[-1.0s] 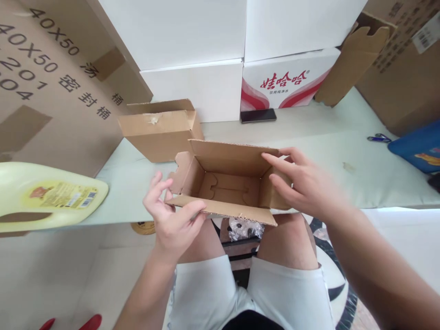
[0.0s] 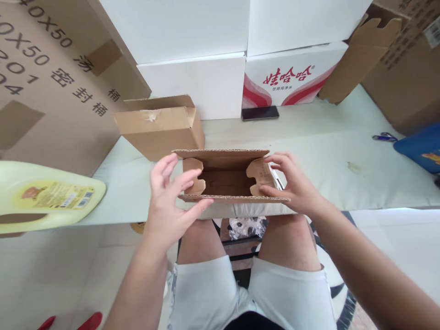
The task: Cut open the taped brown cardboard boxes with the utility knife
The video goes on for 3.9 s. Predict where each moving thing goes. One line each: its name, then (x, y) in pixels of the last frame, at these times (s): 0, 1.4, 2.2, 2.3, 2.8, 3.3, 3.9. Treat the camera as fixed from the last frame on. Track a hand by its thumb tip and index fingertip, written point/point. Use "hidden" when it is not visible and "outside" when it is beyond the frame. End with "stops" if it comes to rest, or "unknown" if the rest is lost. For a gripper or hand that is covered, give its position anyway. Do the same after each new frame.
brown cardboard box: (227, 180) (214, 159) (249, 178) stops
left hand: (208, 197)/(202, 175) (184, 180)/(183, 171) (227, 194)/(228, 193) (221, 192)/(218, 183) (261, 220)/(249, 180) (247, 215)/(232, 181) (249, 213)/(245, 186)
right hand: (260, 185)/(260, 157) (251, 205)/(249, 175) (262, 203)/(259, 180) (260, 204)/(257, 182) (248, 214)/(255, 182) (250, 218)/(259, 178) (256, 217)/(252, 187)

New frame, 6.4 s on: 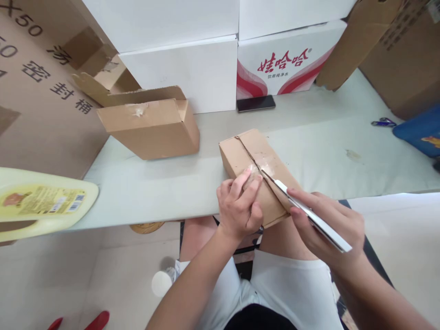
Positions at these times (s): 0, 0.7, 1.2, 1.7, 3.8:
brown cardboard box: (260, 176) (259, 174) (260, 176) (264, 177) (228, 205)
white utility knife: (308, 213) (289, 211) (289, 210) (389, 229) (307, 155)
left hand: (259, 202)/(261, 176) (259, 201)/(261, 177) (262, 200)/(262, 179) (259, 202)/(262, 175) (187, 233)/(188, 226)
right hand: (292, 204)/(284, 196) (279, 202)/(269, 192) (280, 201)/(271, 192) (358, 218)/(358, 198) (271, 239)/(271, 226)

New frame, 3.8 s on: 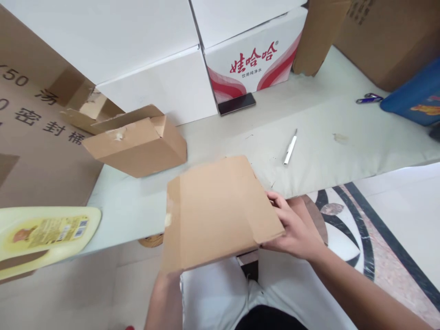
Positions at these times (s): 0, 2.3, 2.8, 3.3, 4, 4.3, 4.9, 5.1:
brown cardboard box: (219, 211) (263, 264) (232, 258) (225, 238) (355, 97) outside (364, 11) (349, 15)
left hand: (182, 243)/(186, 235) (184, 263)/(178, 238) unknown

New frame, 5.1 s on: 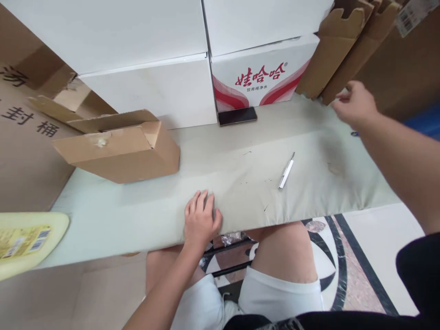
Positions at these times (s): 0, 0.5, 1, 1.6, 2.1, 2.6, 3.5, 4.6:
brown cardboard box: (121, 149) (121, 149) (121, 149) (143, 152) (225, 169) (231, 163) (231, 167) (234, 169)
left hand: (215, 209)/(214, 196) (218, 209)/(216, 195) (218, 212)/(216, 197) (165, 158)/(150, 147) (216, 210)/(222, 195) (243, 209)/(240, 170) (241, 227)/(238, 223) (244, 180)/(239, 164)
right hand: (330, 100)/(346, 89) (264, 168)/(261, 159) (222, 187)/(217, 183) (227, 175)/(221, 170) (246, 166)/(239, 146) (243, 159)/(231, 159) (245, 154)/(239, 145) (255, 159)/(251, 154)

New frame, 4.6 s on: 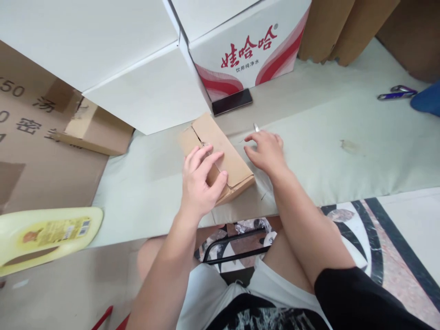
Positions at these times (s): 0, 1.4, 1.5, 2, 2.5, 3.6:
brown cardboard box: (217, 160) (226, 161) stops
white utility knife: (257, 129) (285, 108) (286, 109) (275, 110) (273, 114) (237, 137)
left hand: (225, 171)/(223, 155) (236, 178)/(220, 153) (235, 177)/(220, 152) (237, 178)/(203, 146) (237, 178)/(204, 146) (242, 178)/(205, 146)
right hand: (248, 147)/(245, 142) (282, 97)/(275, 96) (283, 99)/(282, 100) (272, 116)/(276, 91) (273, 115)/(277, 93) (227, 147)/(223, 134)

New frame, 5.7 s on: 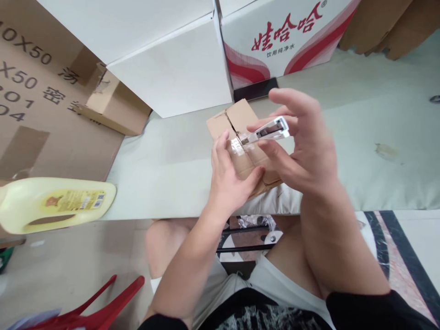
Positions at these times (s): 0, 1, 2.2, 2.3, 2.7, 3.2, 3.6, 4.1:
brown cardboard box: (245, 148) (245, 148) (248, 148) (249, 149) (241, 151) (210, 166) (214, 149) (219, 148)
white utility knife: hidden (273, 139) (374, 102) (312, 93) (274, 140) (292, 146) stops
left hand: (264, 169)/(230, 131) (266, 167)/(233, 130) (267, 170)/(234, 132) (266, 170)/(231, 132) (251, 175)/(217, 135) (178, 183)/(179, 174) (188, 187)/(167, 166) (180, 188)/(158, 165)

